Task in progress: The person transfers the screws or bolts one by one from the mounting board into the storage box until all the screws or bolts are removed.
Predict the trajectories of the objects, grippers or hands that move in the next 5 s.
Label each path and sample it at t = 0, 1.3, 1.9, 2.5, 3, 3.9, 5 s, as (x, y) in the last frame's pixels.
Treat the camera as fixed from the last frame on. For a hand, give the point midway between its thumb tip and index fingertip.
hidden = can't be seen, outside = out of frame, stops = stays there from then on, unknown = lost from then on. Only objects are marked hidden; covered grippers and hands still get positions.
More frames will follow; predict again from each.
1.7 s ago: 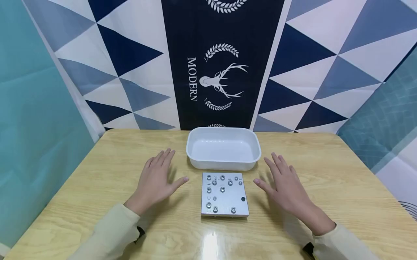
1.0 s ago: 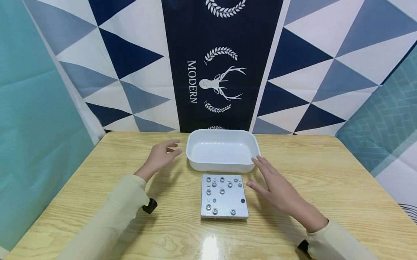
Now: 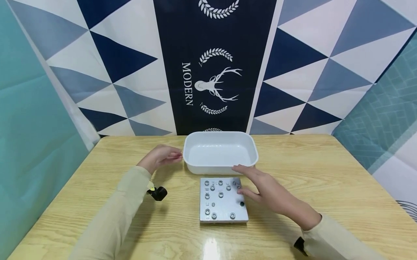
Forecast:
short silver bolt: (238, 187) (238, 187) hidden hidden hidden (237, 188) (237, 163)
right hand: (242, 180) (244, 187) (244, 188) (244, 186) (245, 185) (245, 182) (245, 161)

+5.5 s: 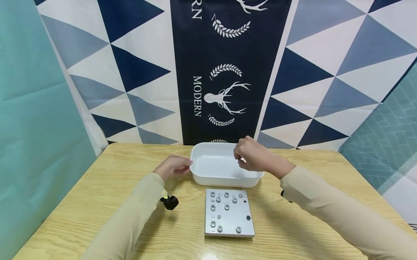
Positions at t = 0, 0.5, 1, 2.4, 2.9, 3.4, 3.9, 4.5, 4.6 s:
short silver bolt: (238, 161) (231, 153) (223, 149) (218, 162) stops
right hand: (246, 162) (238, 153) (231, 148) (229, 150) (241, 171) (249, 197) (252, 215) (257, 221) (257, 221)

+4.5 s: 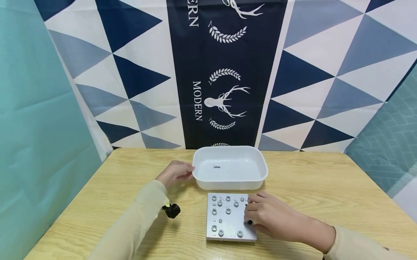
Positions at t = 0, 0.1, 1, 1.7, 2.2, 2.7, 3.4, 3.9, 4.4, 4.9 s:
black bolt: (250, 222) (250, 223) (249, 222) (248, 222) (248, 222) (248, 221) (249, 220) (245, 200) (239, 181) (243, 169)
right hand: (256, 225) (256, 225) (253, 222) (254, 219) (254, 220) (254, 219) (254, 216) (250, 197) (246, 180) (250, 167)

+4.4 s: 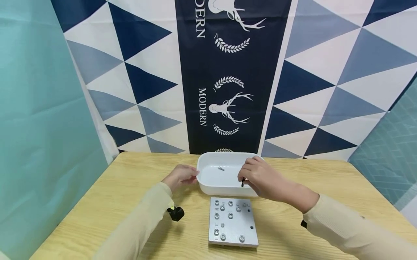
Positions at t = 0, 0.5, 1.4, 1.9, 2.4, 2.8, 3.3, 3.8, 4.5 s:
black bolt: (242, 183) (246, 172) (238, 160) (232, 158) (224, 167) stops
right hand: (249, 182) (253, 170) (243, 158) (238, 156) (239, 161) (242, 177) (246, 195) (249, 205) (250, 206)

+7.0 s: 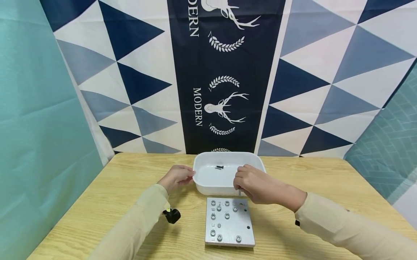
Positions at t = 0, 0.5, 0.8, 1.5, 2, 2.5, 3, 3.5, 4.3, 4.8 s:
long silver bolt: (240, 191) (240, 183) (240, 177) (235, 165) (230, 158) (227, 154) (225, 171) stops
right hand: (245, 189) (247, 181) (248, 175) (242, 163) (237, 155) (234, 150) (238, 161) (240, 179) (236, 206) (237, 218)

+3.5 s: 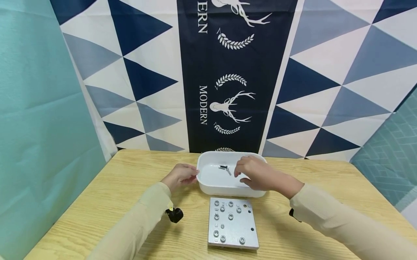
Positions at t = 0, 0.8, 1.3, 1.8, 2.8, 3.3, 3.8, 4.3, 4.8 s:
thick silver bolt: (231, 217) (231, 217) (231, 217) (231, 217) (230, 216) (231, 214) (231, 209) (232, 198) (234, 185)
right hand: (245, 179) (241, 206) (242, 219) (239, 220) (235, 217) (235, 213) (237, 207) (238, 196) (240, 184)

